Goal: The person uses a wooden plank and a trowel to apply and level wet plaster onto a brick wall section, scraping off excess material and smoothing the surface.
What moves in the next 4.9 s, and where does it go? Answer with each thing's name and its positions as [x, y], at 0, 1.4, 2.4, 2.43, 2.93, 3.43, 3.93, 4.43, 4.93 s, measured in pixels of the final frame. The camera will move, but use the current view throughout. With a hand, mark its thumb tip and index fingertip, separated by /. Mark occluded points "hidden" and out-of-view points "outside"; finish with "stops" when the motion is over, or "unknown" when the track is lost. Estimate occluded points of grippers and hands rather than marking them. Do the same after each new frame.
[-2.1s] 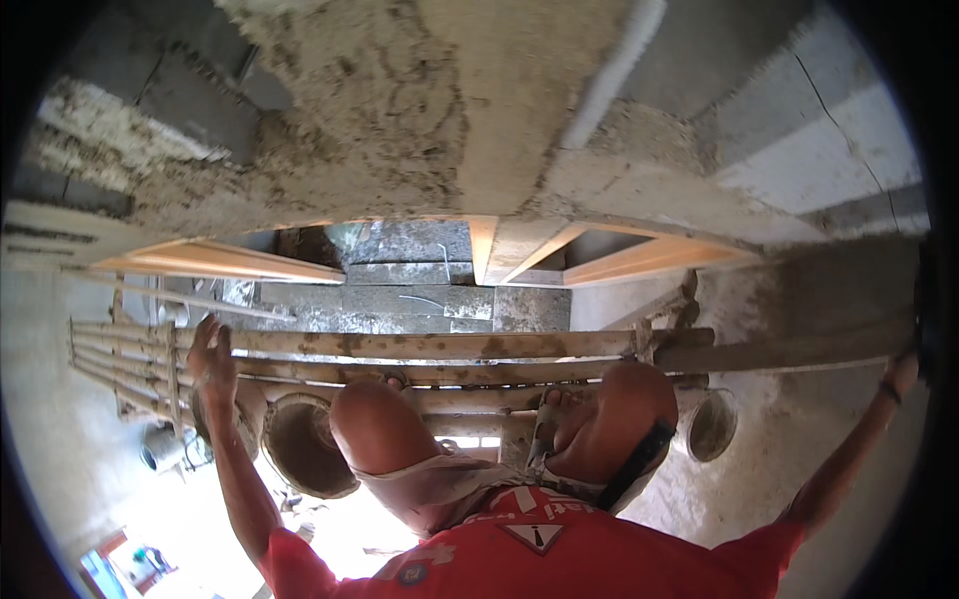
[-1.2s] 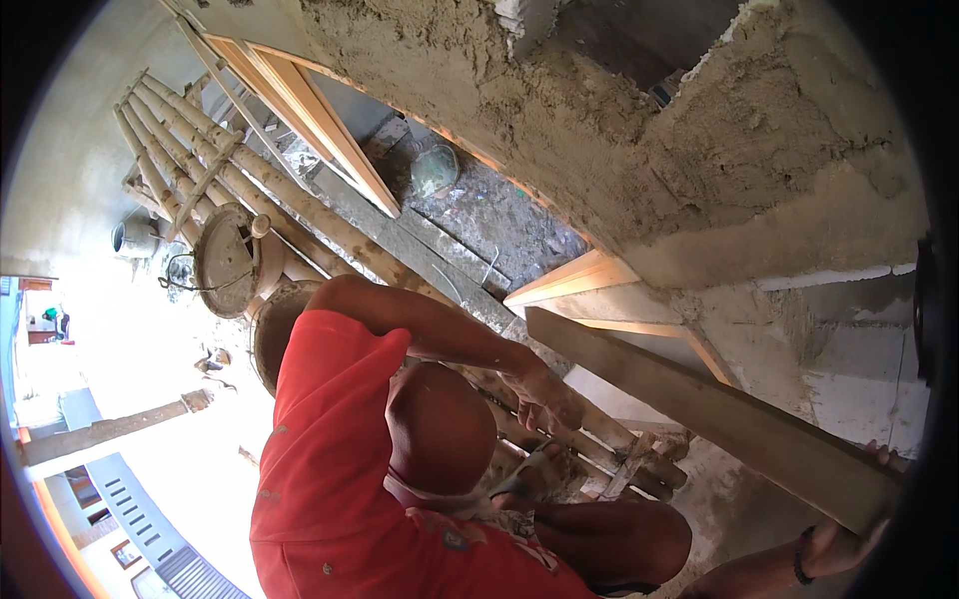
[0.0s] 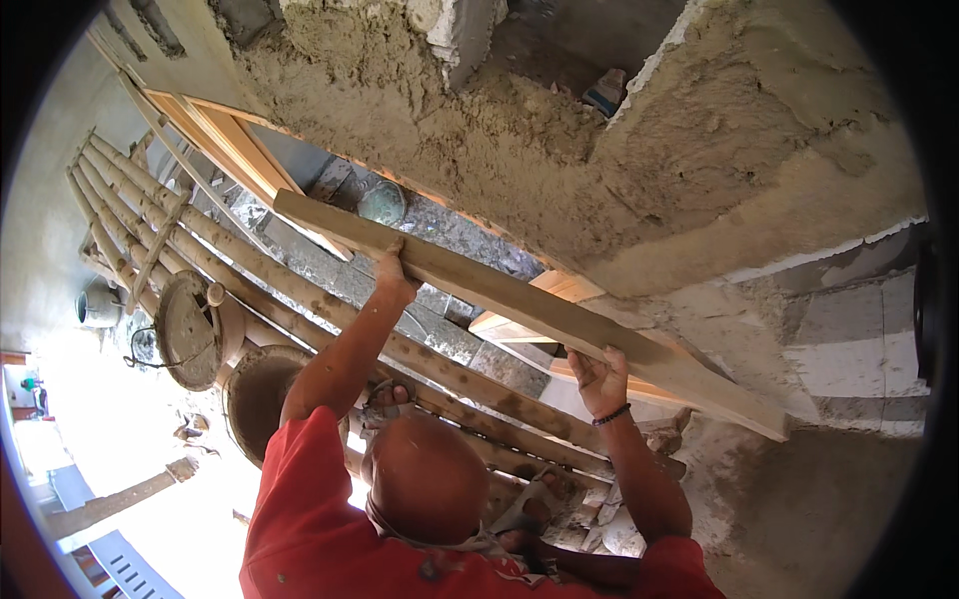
long wooden plank: [524, 304] [483, 238] [465, 212] [466, 215] [482, 217] [510, 216] [530, 214] [542, 227] [527, 241]
left hand: [397, 238]/[403, 240] [365, 169]/[369, 174] [343, 154]/[352, 162] [343, 153]/[351, 161] [361, 149]/[370, 153] [388, 142]/[393, 149] [433, 141]/[434, 143] [454, 167]/[452, 171] [421, 178]/[421, 181]
right hand: [608, 346]/[589, 335] [589, 296]/[580, 280] [581, 278]/[566, 266] [581, 278]/[565, 265] [632, 298]/[616, 281] [679, 319]/[665, 302] [714, 335]/[698, 314] [710, 343]/[700, 328] [668, 328]/[657, 313]

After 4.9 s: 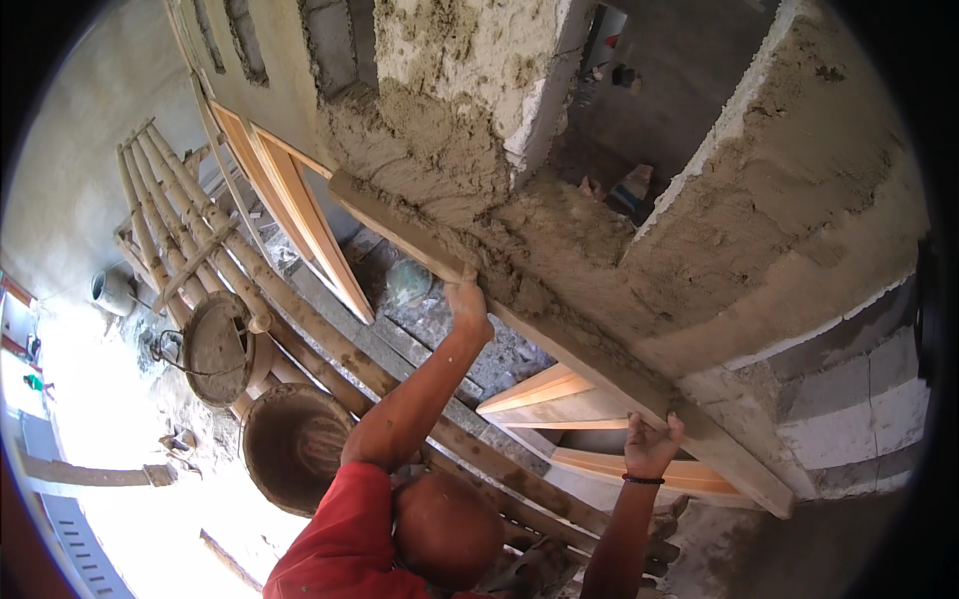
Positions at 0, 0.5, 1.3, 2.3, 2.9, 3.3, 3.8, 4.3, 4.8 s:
long wooden plank: [554, 329] [551, 319] [565, 322] [545, 444] outside [440, 569] [395, 426] hidden [835, 259]
left hand: [469, 261]/[466, 262] [488, 261]/[483, 261] [528, 280]/[523, 274] [438, 384]/[451, 372] [338, 545]/[360, 513] [279, 507]/[311, 480] [276, 495]/[328, 471] [206, 497]/[229, 404] [305, 449]/[309, 463]
right hand: [672, 414]/[663, 401] [695, 423]/[685, 409] [717, 442]/[712, 427] [800, 533]/[771, 514] unknown

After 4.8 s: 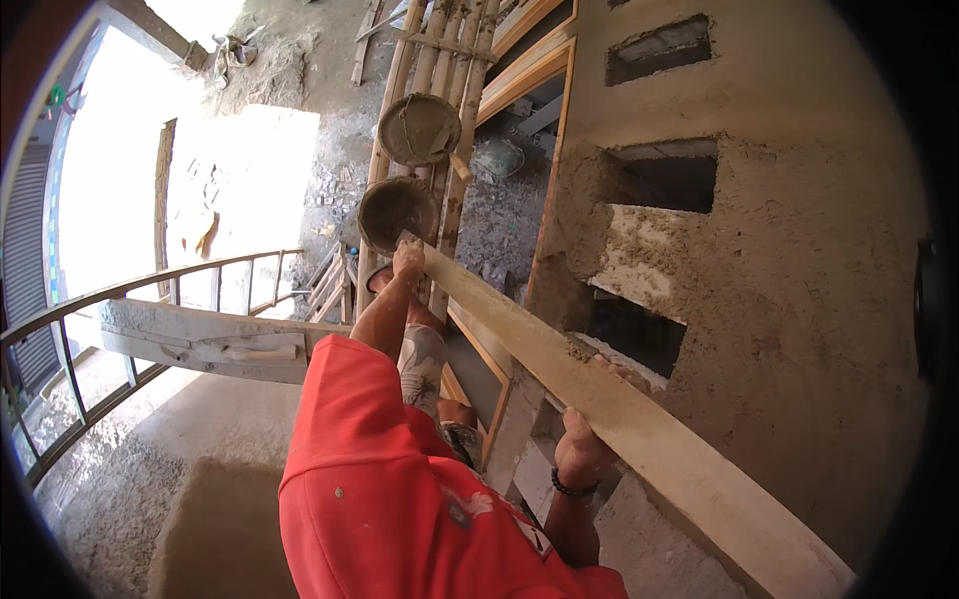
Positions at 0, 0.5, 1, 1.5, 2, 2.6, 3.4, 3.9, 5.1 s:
long wooden plank: [562, 367] [550, 401] [565, 372] [522, 313] [514, 293] [530, 287] [535, 289] [545, 286] [524, 302]
left hand: [426, 242]/[410, 238] [458, 272]/[458, 288] [533, 276]/[524, 289] [531, 285]/[520, 286] [517, 282]/[512, 282] [531, 279]/[532, 266] [537, 271]/[532, 265] [561, 234]/[553, 231] [533, 276]/[528, 273]
right hand: [574, 408]/[620, 375] [652, 539]/[686, 502] [622, 564]/[630, 532] [516, 463]/[515, 439] [481, 398]/[495, 394] [505, 389]/[508, 378] [509, 388]/[507, 373] [522, 367]/[520, 350] [497, 409]/[500, 395]

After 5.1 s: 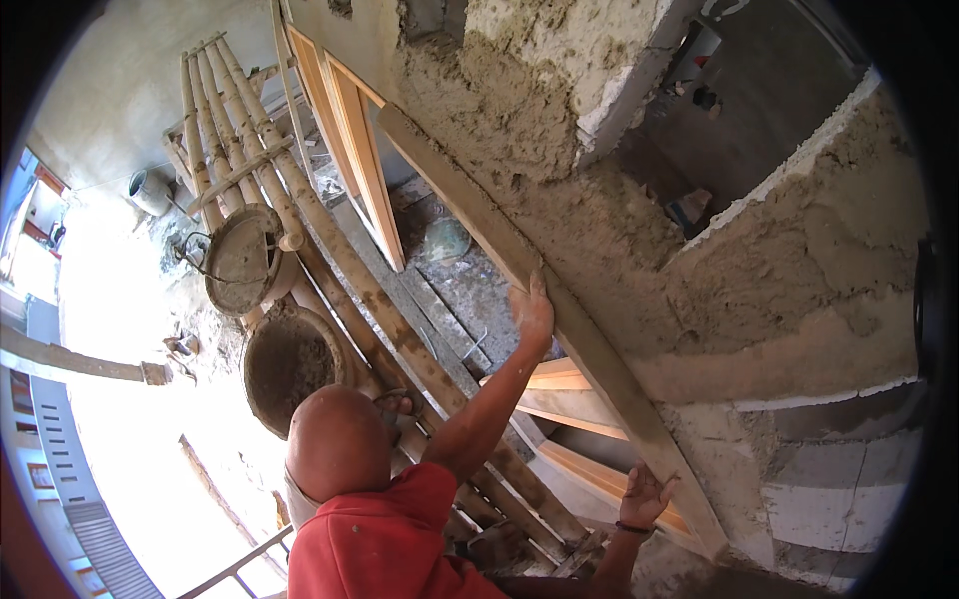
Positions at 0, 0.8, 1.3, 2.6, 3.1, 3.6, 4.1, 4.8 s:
long wooden plank: [566, 317] [556, 294] [546, 272] [549, 279] [545, 272] [554, 281] [559, 255] [576, 250]
left hand: [536, 273]/[532, 279] [535, 256]/[525, 274] [544, 264]/[526, 279] [550, 255]/[535, 266] [556, 262]/[531, 272] [538, 257]/[523, 276] [524, 210]/[512, 226] [532, 194]/[520, 204]
right hand: [673, 481]/[661, 460] [601, 407]/[606, 398] [509, 202]/[517, 199] [514, 268]/[526, 238] [490, 251]/[498, 248] [649, 482]/[629, 471] [695, 460]/[686, 442] [716, 464]/[709, 446]

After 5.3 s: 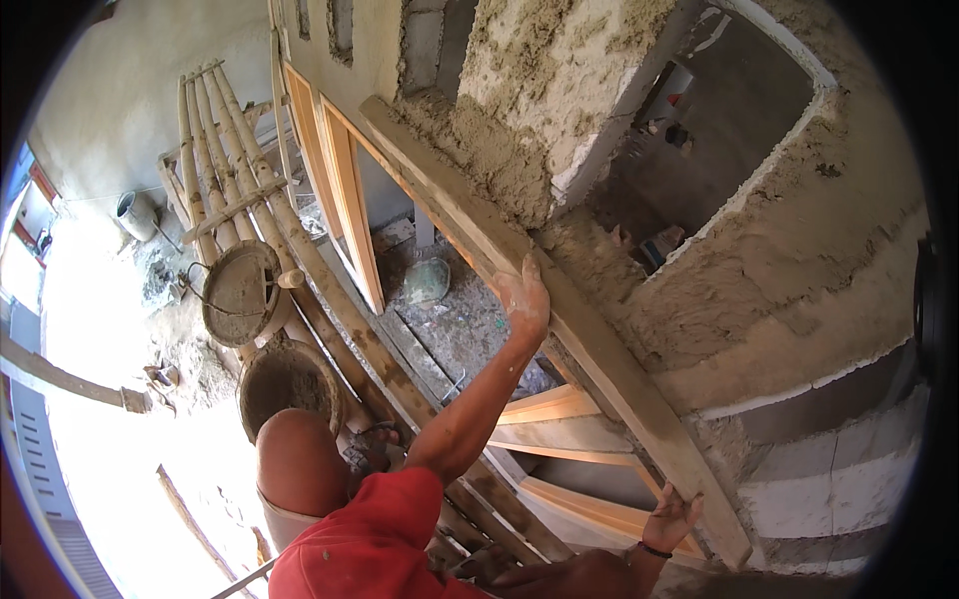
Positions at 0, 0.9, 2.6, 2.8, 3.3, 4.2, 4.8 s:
long wooden plank: [566, 307] [592, 276] [638, 264] [665, 239] [653, 227] [751, 146] [791, 150]
left hand: [527, 252]/[513, 264] [506, 171]/[491, 191] [517, 118]/[516, 128] [496, 52]/[492, 68] [511, 60]/[509, 74] outside outside
right hand: [702, 497]/[696, 479] [723, 470]/[713, 447] [752, 496]/[777, 473] [771, 473]/[799, 446] [778, 484]/[803, 456] [855, 453]/[889, 414] unknown

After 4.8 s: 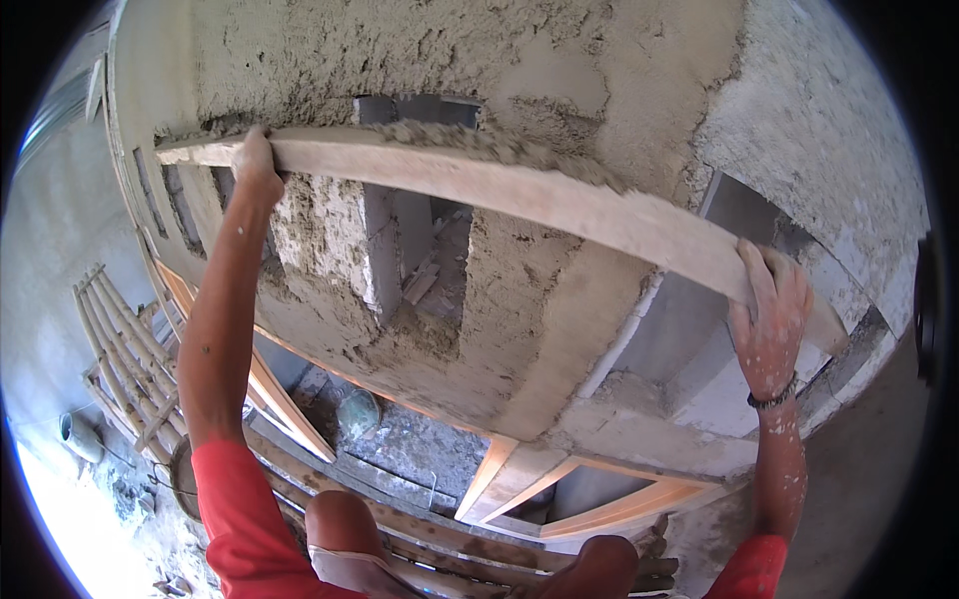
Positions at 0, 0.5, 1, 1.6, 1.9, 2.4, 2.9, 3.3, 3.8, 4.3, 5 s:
long wooden plank: [479, 180] [479, 43] [471, 173] [426, 322] [445, 259] [447, 34] [405, 163] [423, 280] [406, 371] [367, 430] [296, 502]
left hand: [263, 124]/[270, 133] [229, 73]/[246, 81] [249, 120]/[259, 130] [299, 251]/[306, 255] [279, 188]/[288, 194] [252, 36]/[263, 46] [282, 131]/[279, 151] [310, 226]/[316, 238] [314, 323]/[323, 324] [276, 380]/[283, 378] [106, 450]/[112, 438]
right hand: [748, 299]/[747, 239] [755, 156]/[747, 90] [726, 290]/[726, 227] [655, 422]/[656, 394] [701, 372]/[704, 330] [789, 186]/[786, 127] [761, 303]/[768, 255] [712, 392]/[712, 356] [653, 463]/[660, 421] [616, 516]/[610, 467] [427, 514]/[406, 471]

